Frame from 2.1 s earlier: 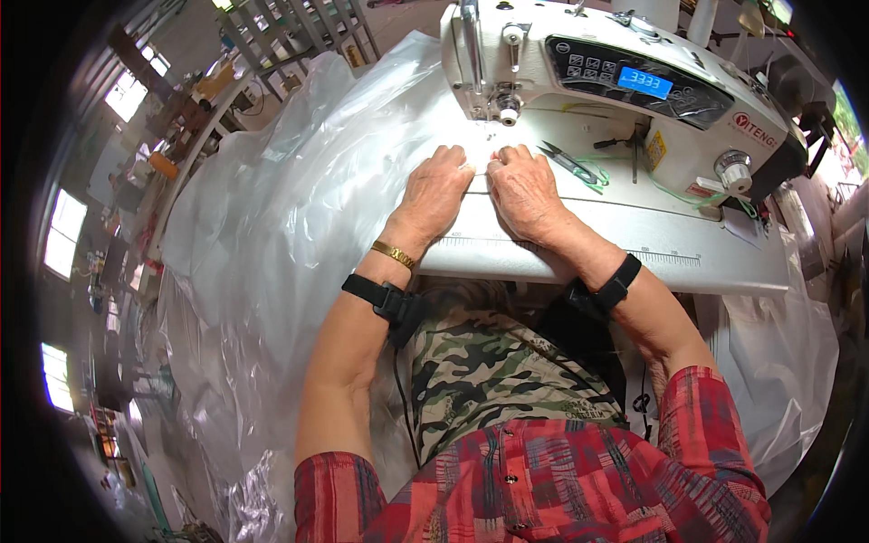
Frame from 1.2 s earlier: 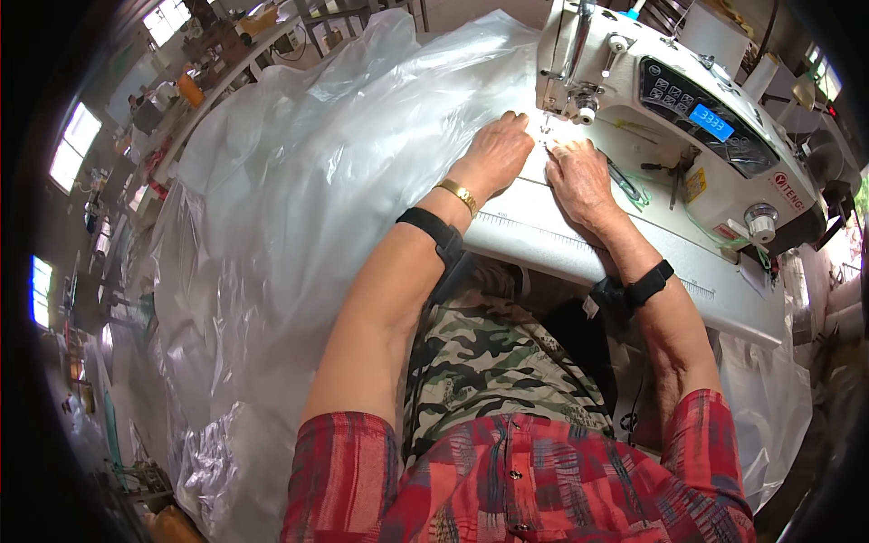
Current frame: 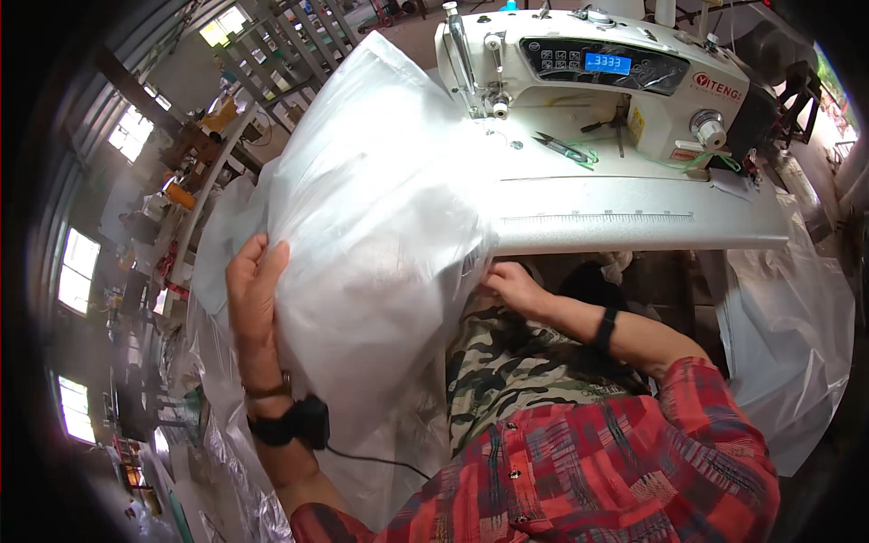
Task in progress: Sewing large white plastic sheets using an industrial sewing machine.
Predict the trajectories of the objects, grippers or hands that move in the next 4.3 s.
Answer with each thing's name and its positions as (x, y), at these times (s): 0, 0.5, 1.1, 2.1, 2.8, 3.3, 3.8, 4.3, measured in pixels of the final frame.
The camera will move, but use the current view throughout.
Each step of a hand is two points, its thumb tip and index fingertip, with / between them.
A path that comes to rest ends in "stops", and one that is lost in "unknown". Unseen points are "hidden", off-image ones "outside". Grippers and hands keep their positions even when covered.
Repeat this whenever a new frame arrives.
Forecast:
large translucent white plastic sheet: (353, 224) (344, 275) (340, 276) (348, 292) (349, 300) (362, 234) (347, 231) (336, 266)
left hand: (277, 250)/(281, 239) (372, 219)/(385, 199) (410, 236)/(408, 213) (478, 300)/(476, 300) (487, 326)/(479, 294) (486, 267)/(486, 256) (484, 179)/(479, 178) (369, 228)/(362, 215)
right hand: (471, 287)/(465, 286) (438, 289)/(433, 301) (457, 292)/(452, 296) (476, 352)/(476, 351) (487, 193)/(494, 176) (489, 190)/(494, 174) (496, 180)/(489, 169) (504, 186)/(494, 170)

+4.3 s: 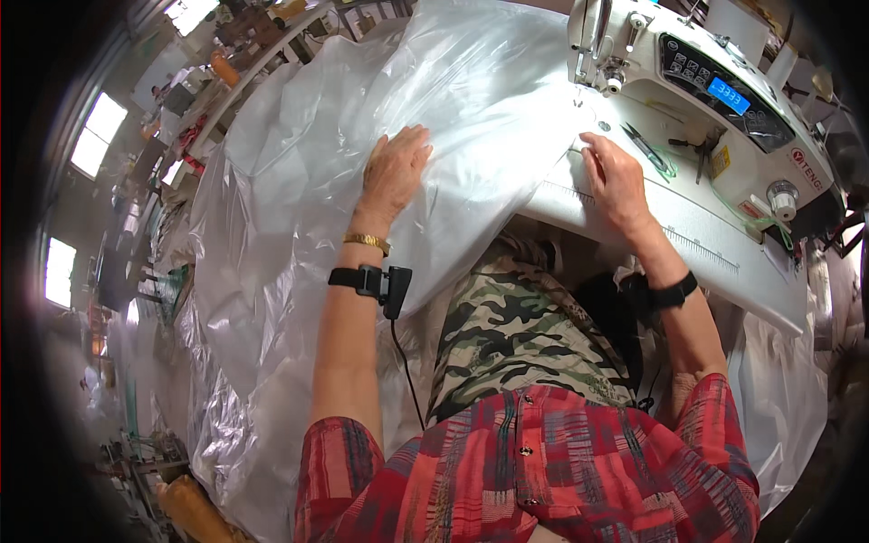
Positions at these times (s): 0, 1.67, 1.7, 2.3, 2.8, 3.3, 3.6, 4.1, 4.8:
large translucent white plastic sheet: (380, 176) (407, 175) (405, 176) (396, 182) (402, 195) (391, 210) (381, 224) (397, 179) (402, 144)
left hand: (427, 149)/(424, 133) (422, 139)/(421, 125) (424, 140)/(423, 125) (426, 138)/(425, 124) (502, 224)/(499, 201) (526, 294)/(521, 290) (523, 296)/(518, 283) (527, 299)/(531, 274) (557, 172)/(550, 175)
right hand: (584, 160)/(580, 141) (484, 301)/(470, 289) (489, 289)/(477, 279) (511, 288)/(515, 284) (511, 318)/(496, 325) (513, 322)/(515, 327) (510, 330)/(521, 330) (563, 162)/(575, 146) (571, 156)/(570, 145)

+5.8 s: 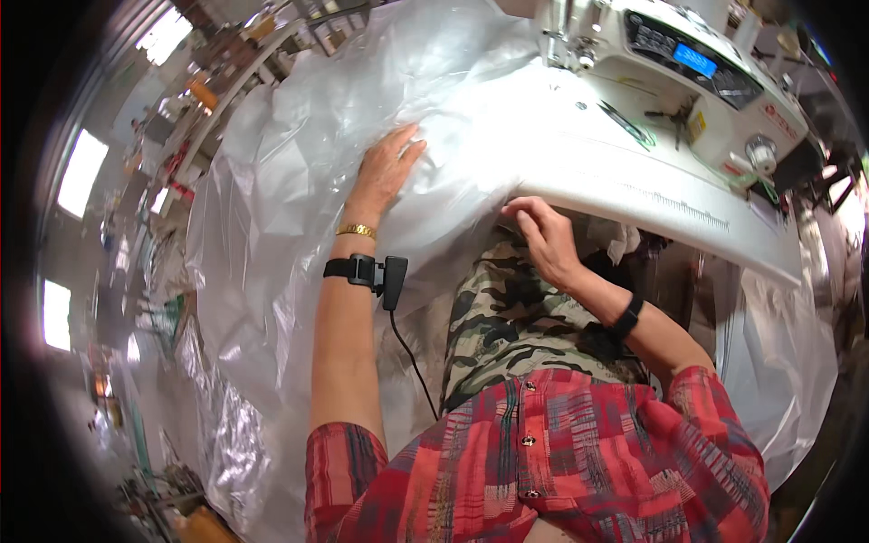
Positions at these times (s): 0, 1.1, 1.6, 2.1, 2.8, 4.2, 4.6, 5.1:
large translucent white plastic sheet: (360, 176) (388, 178) (382, 201) (382, 185) (380, 196) (414, 137) (379, 138) (382, 140)
left hand: (423, 143)/(414, 126) (424, 145)/(412, 124) (527, 259)/(523, 221) (475, 245)/(475, 240) (509, 270)/(513, 266) (513, 242)/(519, 228) (533, 172)/(527, 174) (540, 126)/(535, 131)
right hand: (518, 213)/(510, 207) (537, 306)/(540, 304) (521, 316)/(526, 312) (515, 320)/(525, 317) (516, 334)/(516, 327) (533, 155)/(543, 128) (550, 143)/(547, 130) (553, 138)/(546, 119)

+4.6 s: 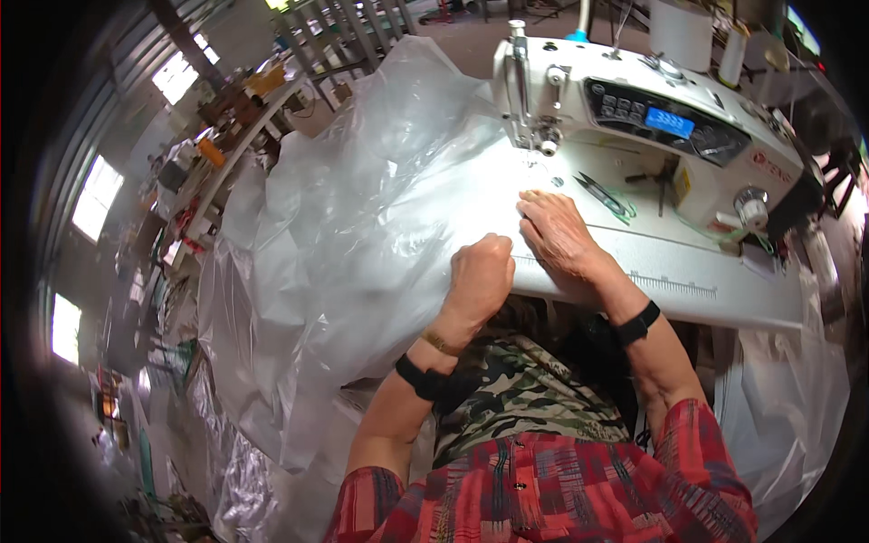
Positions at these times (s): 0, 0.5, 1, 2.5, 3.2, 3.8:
large translucent white plastic sheet: (360, 231) (364, 231) (362, 225) (363, 208) (345, 264) (332, 307)
green-handled thread snips: (606, 198) (606, 198) (606, 198) (518, 178) (618, 210) (618, 210)
left hand: (507, 257)/(502, 259) (516, 205)/(512, 210) (524, 197)/(519, 200) (486, 177)/(487, 168) (497, 223)/(495, 217) (314, 464)/(286, 464)
right hand: (525, 223)/(523, 208) (529, 216)/(522, 196) (542, 213)/(544, 186) (519, 191)/(524, 182) (509, 194)/(501, 171) (478, 194)/(483, 170)

